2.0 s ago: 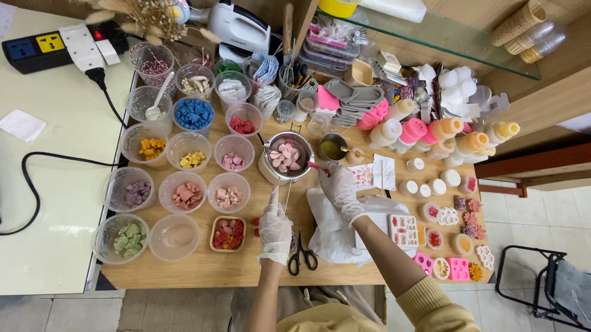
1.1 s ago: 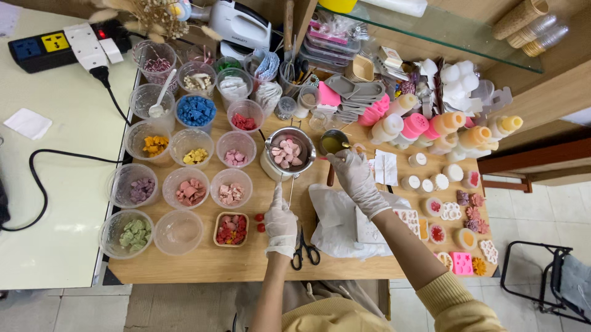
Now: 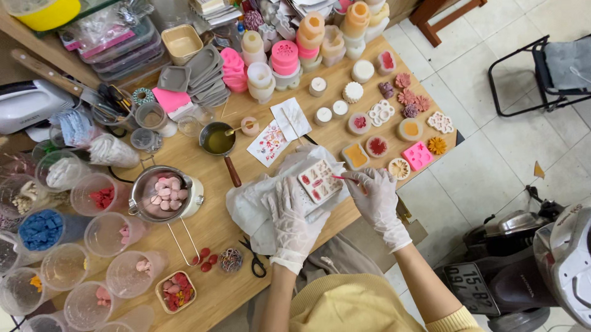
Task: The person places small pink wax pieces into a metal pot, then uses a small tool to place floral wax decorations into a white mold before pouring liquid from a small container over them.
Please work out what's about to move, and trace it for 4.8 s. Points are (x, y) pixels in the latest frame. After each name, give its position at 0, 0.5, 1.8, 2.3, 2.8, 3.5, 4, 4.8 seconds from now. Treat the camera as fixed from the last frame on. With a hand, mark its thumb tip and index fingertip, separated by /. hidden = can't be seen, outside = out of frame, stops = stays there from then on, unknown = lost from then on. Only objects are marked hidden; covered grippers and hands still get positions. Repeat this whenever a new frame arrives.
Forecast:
small pink plastic spoon: (345, 179) (328, 183) (324, 184) (323, 186) (319, 175) (324, 176) (324, 176) (322, 171)
right hand: (348, 184)/(346, 174) (332, 190)/(334, 182) (331, 190)/(333, 183) (329, 192)/(331, 186) (325, 182)/(325, 173) (327, 182)/(324, 173) (324, 180)/(323, 170) (325, 176)/(327, 172)

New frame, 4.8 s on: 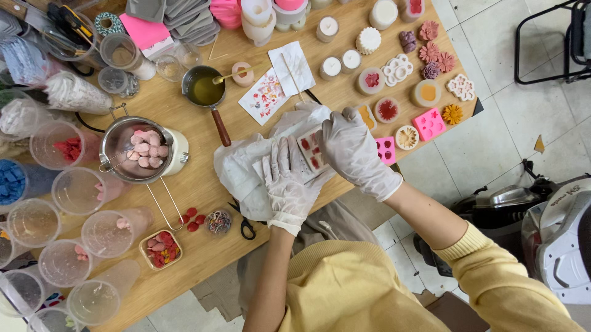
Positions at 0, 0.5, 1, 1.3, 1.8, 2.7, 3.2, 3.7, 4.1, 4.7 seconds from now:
small pink plastic spoon: (325, 135) (324, 132) (322, 135) (320, 134) (321, 136) (325, 142) (185, 130) (171, 134) (168, 123) (179, 128)
left hand: (332, 172)/(289, 138) (333, 172)/(290, 136) (333, 172)/(290, 136) (334, 171)/(291, 135) (335, 171)/(290, 136) (333, 171)/(291, 136) (327, 163)/(296, 133) (322, 157)/(297, 128) (318, 149)/(300, 124) (323, 153)/(303, 124)
right hand: (328, 141)/(331, 136) (330, 136)/(335, 132) (327, 141)/(330, 133) (326, 138)/(327, 132) (327, 142)/(330, 134) (331, 143)/(331, 138) (195, 135)/(191, 127) (186, 134)/(175, 126) (174, 115)/(184, 112) (172, 114)/(176, 104)

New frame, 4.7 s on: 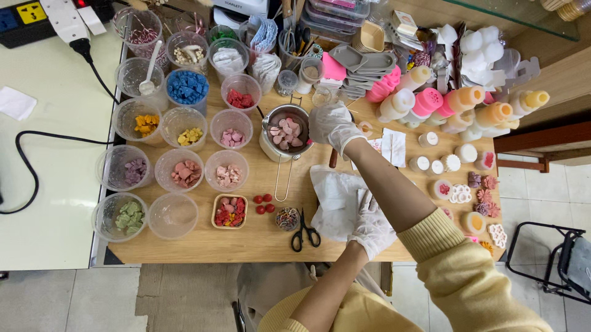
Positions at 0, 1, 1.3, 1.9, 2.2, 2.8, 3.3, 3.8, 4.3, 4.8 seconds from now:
small pink plastic spoon: (309, 142) (311, 138) (310, 138) (305, 146) (315, 144) (317, 135) (322, 135) (315, 138) (315, 140) (321, 137)
right hand: (315, 131)/(320, 127) (317, 125)/(325, 124) (318, 131)/(323, 133) (315, 148)/(311, 142) (327, 149)/(318, 139) (320, 135)/(327, 136) (325, 132)/(331, 136) (320, 137)/(327, 140) (319, 140)/(326, 147) (324, 139)/(332, 139)

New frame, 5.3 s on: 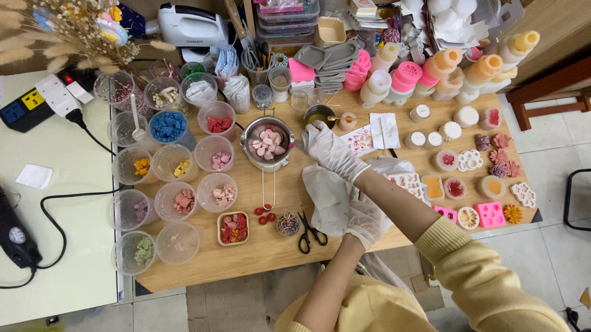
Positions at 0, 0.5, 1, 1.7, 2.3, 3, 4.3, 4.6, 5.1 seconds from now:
small pink plastic spoon: (294, 145) (359, 133) (444, 205) (424, 226) (422, 234) (440, 225) (463, 196) (409, 174) (386, 144)
left hand: (396, 210)/(384, 179) (396, 219)/(379, 180) (401, 218)/(381, 179) (402, 221)/(390, 178) (397, 225)/(388, 183) (427, 287)/(419, 269) (475, 319)/(464, 272) (367, 219)/(351, 203) (312, 153)/(294, 148)
right hand: (312, 141)/(301, 134) (363, 139)/(366, 132) (443, 206)/(447, 202) (432, 234)/(421, 235) (416, 226)/(416, 235) (419, 221)/(433, 234) (463, 209)/(450, 219) (419, 178)/(416, 180) (377, 124)/(378, 117)

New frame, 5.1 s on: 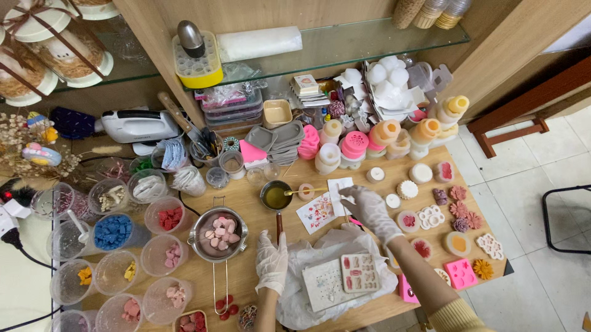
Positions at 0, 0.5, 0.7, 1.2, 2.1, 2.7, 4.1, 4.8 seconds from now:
small gold spoon: (303, 191) (304, 193) (290, 191) (281, 188) (284, 186) (292, 190) (290, 194) (287, 203)
left hand: (283, 236)/(266, 231) (280, 232)/(279, 235) (280, 231)/(284, 236) (279, 230)/(286, 235) stops
right hand: (343, 202)/(343, 194) (317, 195)/(317, 190) (296, 195)/(296, 188) (293, 182)/(290, 184) (292, 181)/(290, 183) (296, 184)/(296, 187) (294, 191)/(295, 189) (298, 204)/(299, 200)

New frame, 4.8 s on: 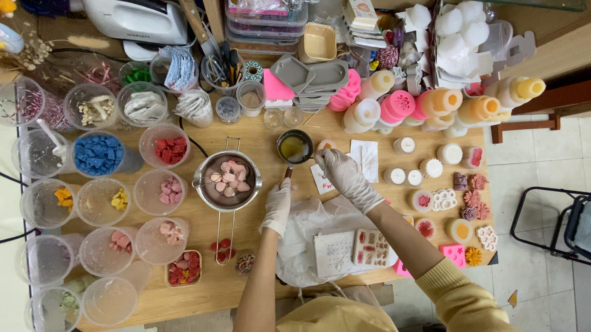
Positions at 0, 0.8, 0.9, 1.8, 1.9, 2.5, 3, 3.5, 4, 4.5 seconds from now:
small gold spoon: (308, 157) (302, 149) (296, 144) (305, 139) (313, 140) (316, 145) (328, 146) (331, 144) (328, 145) (325, 146)
right hand: (320, 160)/(323, 155) (307, 147)/(305, 146) (310, 138)/(306, 139) (316, 137)/(311, 137) (325, 137)/(318, 136) (330, 145)/(324, 145) (333, 146)/(328, 142) (340, 148)/(339, 147) (343, 148)/(342, 144) (341, 150)/(344, 140)

